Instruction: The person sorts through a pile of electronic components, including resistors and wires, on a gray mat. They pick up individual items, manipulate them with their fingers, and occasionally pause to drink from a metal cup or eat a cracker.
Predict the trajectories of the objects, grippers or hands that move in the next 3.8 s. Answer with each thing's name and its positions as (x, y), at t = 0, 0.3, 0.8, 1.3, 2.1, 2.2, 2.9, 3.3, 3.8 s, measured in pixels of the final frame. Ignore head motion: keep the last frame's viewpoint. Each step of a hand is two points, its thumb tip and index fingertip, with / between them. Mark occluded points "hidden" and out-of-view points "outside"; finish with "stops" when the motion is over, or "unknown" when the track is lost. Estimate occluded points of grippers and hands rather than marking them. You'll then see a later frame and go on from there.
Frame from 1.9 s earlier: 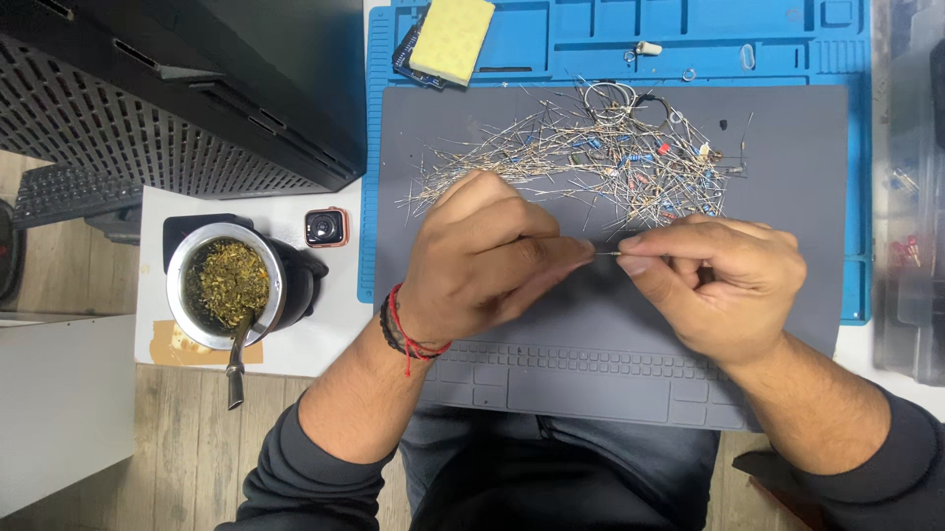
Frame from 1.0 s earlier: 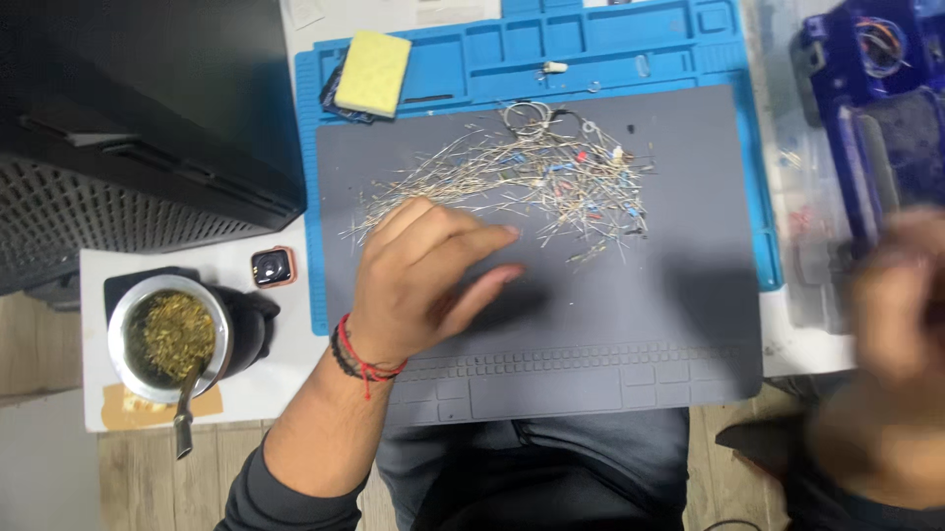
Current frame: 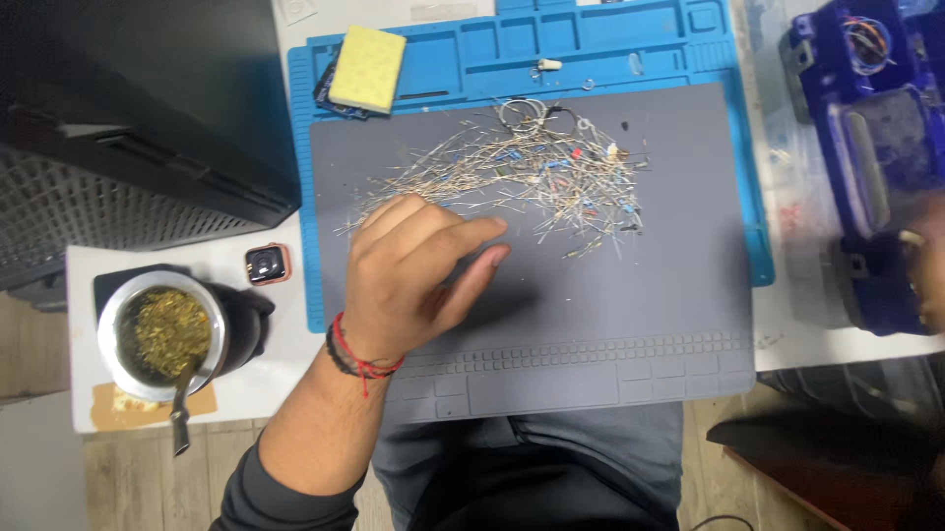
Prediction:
metal mate cup with straw: (170, 333) (170, 333) (170, 333) (170, 333) (158, 351) (162, 367) (508, 387) (513, 384) (522, 388)
left hand: (499, 246)/(498, 233) (470, 257)/(473, 244) (536, 418)/(477, 375) outside (243, 354)/(19, 374) (261, 376)/(2, 388) (558, 466)/(403, 325) (571, 461)/(412, 321) (577, 464)/(423, 323)
right hand: (820, 280)/(794, 248) (506, 308)/(556, 311) (512, 277)/(570, 296) (523, 263)/(586, 286) (523, 255)/(585, 280) (526, 254)/(589, 279) (539, 222)/(596, 264) stops

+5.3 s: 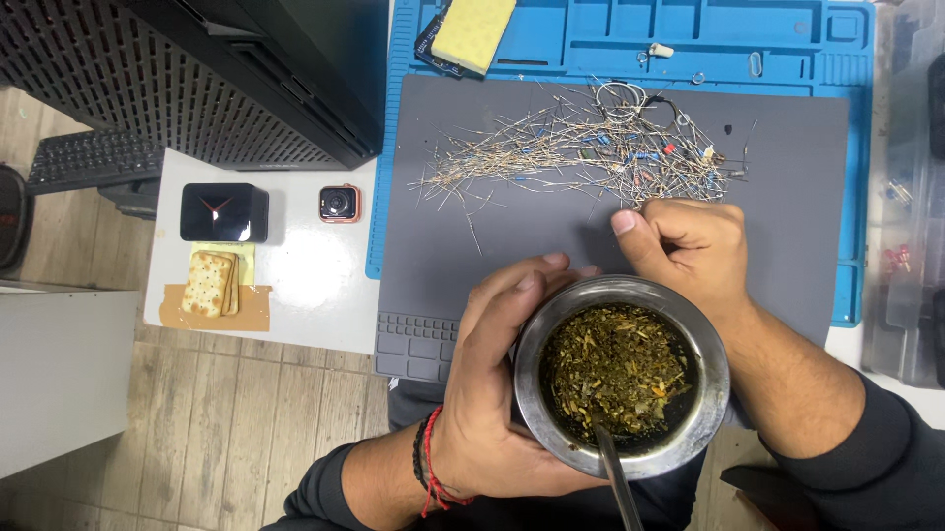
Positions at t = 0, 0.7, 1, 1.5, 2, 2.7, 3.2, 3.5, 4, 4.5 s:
metal mate cup with straw: (620, 375) (489, 283) (420, 238) (408, 250) (408, 252) (419, 265) (427, 282) (427, 283) (427, 277) (436, 274)
left hand: (637, 475)/(529, 286) (532, 385)/(378, 214) (483, 298)/(315, 190) (418, 261)/(337, 200) (314, 198)/(372, 191) (475, 331)/(360, 221) (473, 340)/(373, 216) (477, 339)/(378, 210) (489, 334)/(394, 195) (494, 334)/(408, 192)

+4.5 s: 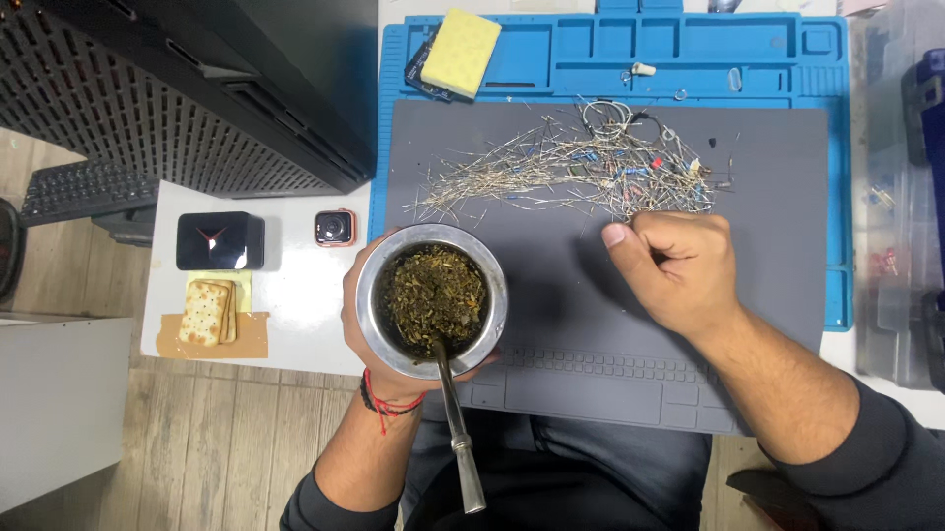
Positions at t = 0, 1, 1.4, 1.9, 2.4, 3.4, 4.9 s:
metal mate cup with straw: (431, 301) (443, 303) (481, 337) (556, 223) (562, 262) (582, 289) (581, 318)
left hand: (491, 359)/(401, 223) (510, 357)/(431, 214) (524, 415)/(454, 266) (586, 341)/(493, 107) (562, 356)/(529, 166) (589, 353)/(559, 201) (556, 379)/(571, 231)
right hand: (612, 221)/(659, 278) (615, 219)/(661, 279) (617, 227)/(671, 274) (635, 225)/(670, 271) (632, 212)/(677, 262) (624, 219)/(669, 269) (619, 219)/(671, 267)

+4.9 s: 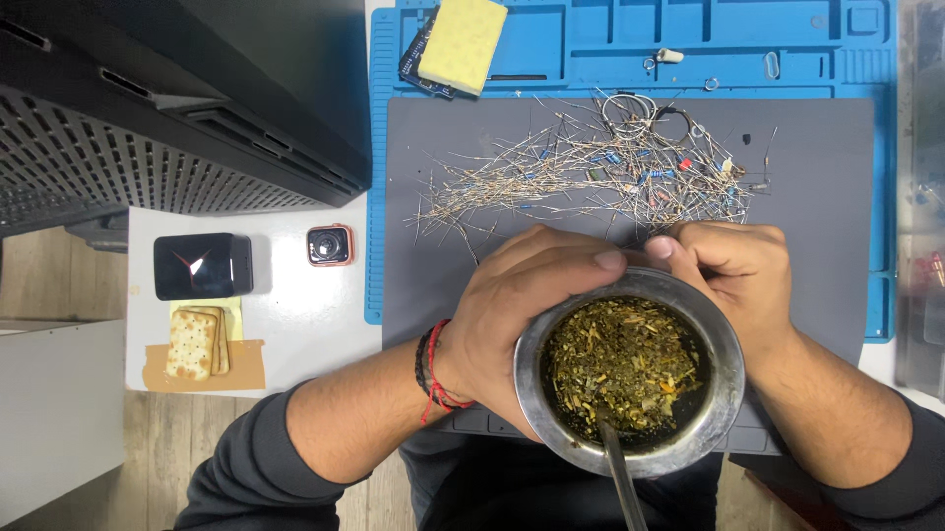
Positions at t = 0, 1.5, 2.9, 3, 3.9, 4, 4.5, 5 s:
metal mate cup with straw: (628, 372) (604, 234) (533, 189) (542, 197) (620, 338) (618, 343) (613, 325) (625, 351)
left hand: (599, 441)/(614, 268) (634, 329)/(564, 141) (583, 299)/(477, 104) (588, 307)/(485, 107) (600, 397)/(633, 238) (599, 399)/(632, 240) (589, 389)/(608, 229) (614, 394)/(640, 248)

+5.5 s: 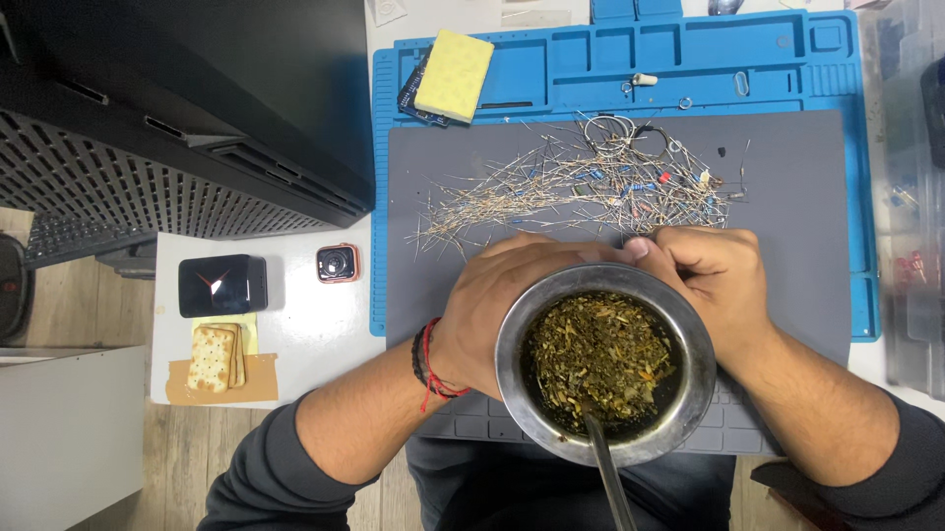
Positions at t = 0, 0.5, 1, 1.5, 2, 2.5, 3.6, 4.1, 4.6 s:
metal mate cup with straw: (605, 364) (604, 363) (603, 365) (560, 303) (215, 396) (243, 349) (243, 329) stops
left hand: (594, 389)/(615, 270) (595, 388)/(613, 269) (587, 387)/(612, 265) (551, 396)/(567, 211) (299, 426)/(130, 355) (301, 380)/(182, 327) (290, 378)/(114, 347) (501, 509)/(483, 497) (518, 271)/(544, 215)
right hand: (634, 240)/(687, 293) (632, 240)/(686, 293) (634, 238)/(685, 294) (643, 231)/(695, 283) (639, 234)/(685, 293) (643, 231)/(698, 288) (644, 234)/(700, 292) (646, 232)/(703, 292) (657, 226)/(708, 289)

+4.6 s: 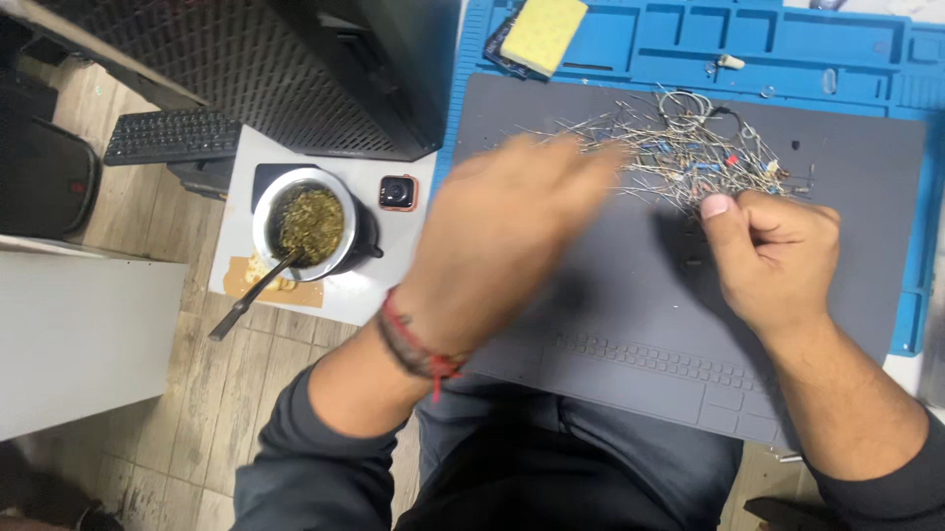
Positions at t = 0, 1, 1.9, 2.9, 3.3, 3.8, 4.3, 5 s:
small resistor with thin leads: hidden hidden (678, 196) (678, 209) (681, 221) (678, 224) (681, 235) hidden
left hand: (580, 203)/(616, 151) (549, 182)/(546, 207) (660, 206)/(660, 188) (662, 207)/(664, 206) (666, 213)/(667, 209) (664, 217)/(661, 213) (668, 234)/(668, 230) (677, 262)/(693, 216)
right hand: (716, 195)/(755, 264) (707, 199)/(751, 264) (699, 195)/(701, 193) (689, 215)/(699, 211) (691, 223)/(702, 222) (673, 231)/(687, 214) (682, 235)/(695, 231) (822, 299)/(833, 281)

